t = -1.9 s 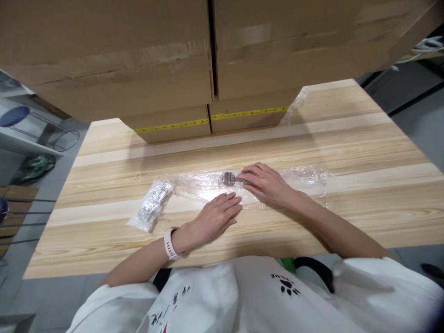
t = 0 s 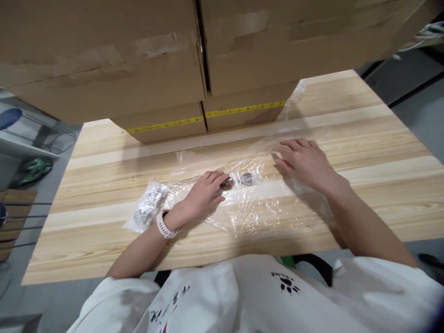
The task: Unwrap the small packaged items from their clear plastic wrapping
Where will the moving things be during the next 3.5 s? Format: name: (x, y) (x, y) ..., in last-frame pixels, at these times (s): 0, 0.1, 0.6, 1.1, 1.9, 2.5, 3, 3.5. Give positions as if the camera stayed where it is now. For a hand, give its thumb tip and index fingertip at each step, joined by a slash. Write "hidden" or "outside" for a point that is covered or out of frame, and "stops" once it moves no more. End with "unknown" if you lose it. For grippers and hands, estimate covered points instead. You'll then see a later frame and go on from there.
clear plastic wrap sheet: (246, 190) (246, 188) (248, 186) (248, 186) (249, 188) (229, 188) (231, 198) (248, 187)
small dark brown wrapped snack: (227, 182) (227, 182) (225, 182) (223, 177) (268, 161) (266, 186) (247, 202) (253, 180)
small snack in white printed packet: (248, 179) (248, 179) (249, 178) (251, 173) (281, 153) (275, 179) (251, 195) (257, 173)
left hand: (222, 194)/(230, 176) (223, 195)/(231, 174) (226, 195)/(228, 171) (223, 184)/(225, 167) (243, 205)/(241, 178) (222, 165)/(218, 170) (234, 169)/(229, 171) (250, 186)/(243, 163)
right hand: (276, 158)/(271, 155) (279, 150)/(275, 145) (248, 184)/(241, 172) (247, 180)/(242, 163) (270, 154)/(266, 143) (269, 191)/(251, 177) (249, 202)/(238, 197) (253, 172)/(248, 158)

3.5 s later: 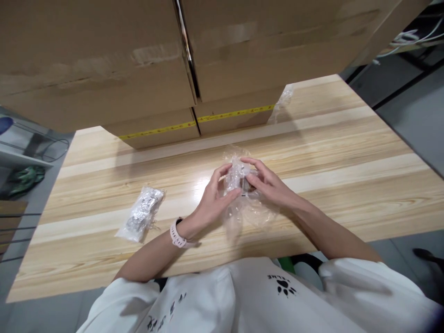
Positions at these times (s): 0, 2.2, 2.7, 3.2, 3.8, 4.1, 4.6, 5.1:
clear plastic wrap sheet: (141, 214) (141, 214) (141, 214) (148, 209) (208, 209) (217, 184) (224, 186) (222, 167)
left hand: (241, 189)/(234, 166) (239, 195)/(244, 185) (240, 197)/(247, 190) (159, 212)/(151, 198) (212, 184)/(217, 193) (189, 177)/(197, 175) (193, 187)/(195, 186) (168, 174)/(162, 177)

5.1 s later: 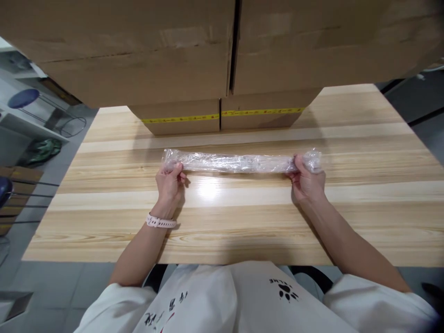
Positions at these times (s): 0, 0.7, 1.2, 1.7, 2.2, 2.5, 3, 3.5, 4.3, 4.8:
clear plastic wrap sheet: (239, 164) (238, 166) (237, 169) (238, 169) (239, 173) (238, 186) (240, 189) (238, 197) (243, 213) (241, 215)
small dark brown wrapped snack: hidden (223, 166) (220, 168) (224, 170) (225, 182) (226, 191) (228, 191) (224, 216) (218, 214) (219, 216)
small snack in white printed packet: hidden (241, 166) (240, 169) (240, 168) (242, 173) (242, 190) (243, 193) (242, 217) stops
left hand: (185, 163)/(179, 165) (171, 155)/(165, 171) unknown

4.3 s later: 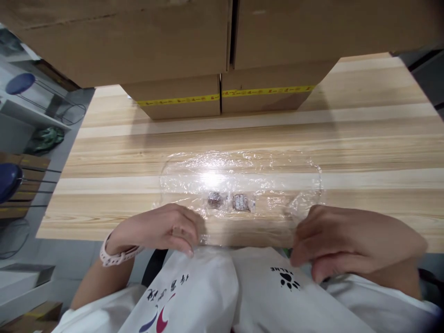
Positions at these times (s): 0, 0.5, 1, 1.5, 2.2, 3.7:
clear plastic wrap sheet: (240, 196) (238, 198) (238, 198) (238, 198) (238, 198) (250, 201)
small dark brown wrapped snack: (216, 198) (217, 200) (209, 189) (216, 210) (237, 180) (255, 181)
small snack in white printed packet: (242, 202) (240, 202) (250, 191) (293, 215) (249, 179) (264, 176)
left hand: (201, 242)/(196, 252) (215, 205)/(218, 195) (215, 197)/(211, 188) (214, 215)/(218, 206) (253, 190)/(244, 170) (239, 156)/(253, 163)
right hand: (303, 259)/(294, 266) (241, 209)/(241, 199) (247, 202)/(248, 188) (287, 225)/(278, 211) (253, 177)/(236, 168) (248, 188)/(238, 170)

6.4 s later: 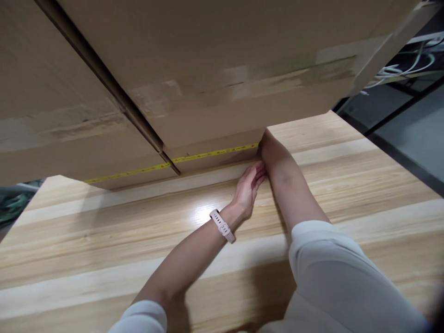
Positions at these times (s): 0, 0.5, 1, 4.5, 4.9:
clear plastic wrap sheet: hidden hidden hidden (94, 248) (115, 240)
purple packet: hidden hidden hidden (82, 260) (93, 261)

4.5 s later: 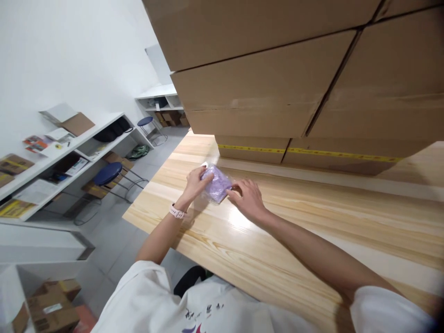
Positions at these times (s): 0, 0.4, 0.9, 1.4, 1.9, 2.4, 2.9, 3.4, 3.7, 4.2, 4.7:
clear plastic wrap sheet: (217, 183) (249, 181) (286, 207) (271, 206) (281, 209) (292, 219) (289, 222) (291, 222) (297, 214) (302, 222) (298, 247)
purple packet: (219, 185) (248, 184) (288, 208) (287, 208) (276, 204) (275, 209) (277, 211) (281, 199) (277, 189) (278, 199) (284, 226)
right hand: (227, 190)/(230, 189) (254, 196)/(263, 178) (319, 217)/(315, 203) (287, 227)/(288, 205) (345, 236)/(346, 234) outside (298, 229)/(292, 210) (329, 215)/(320, 209) (281, 243)/(281, 229) (284, 251)/(286, 260) (286, 247)/(277, 242)

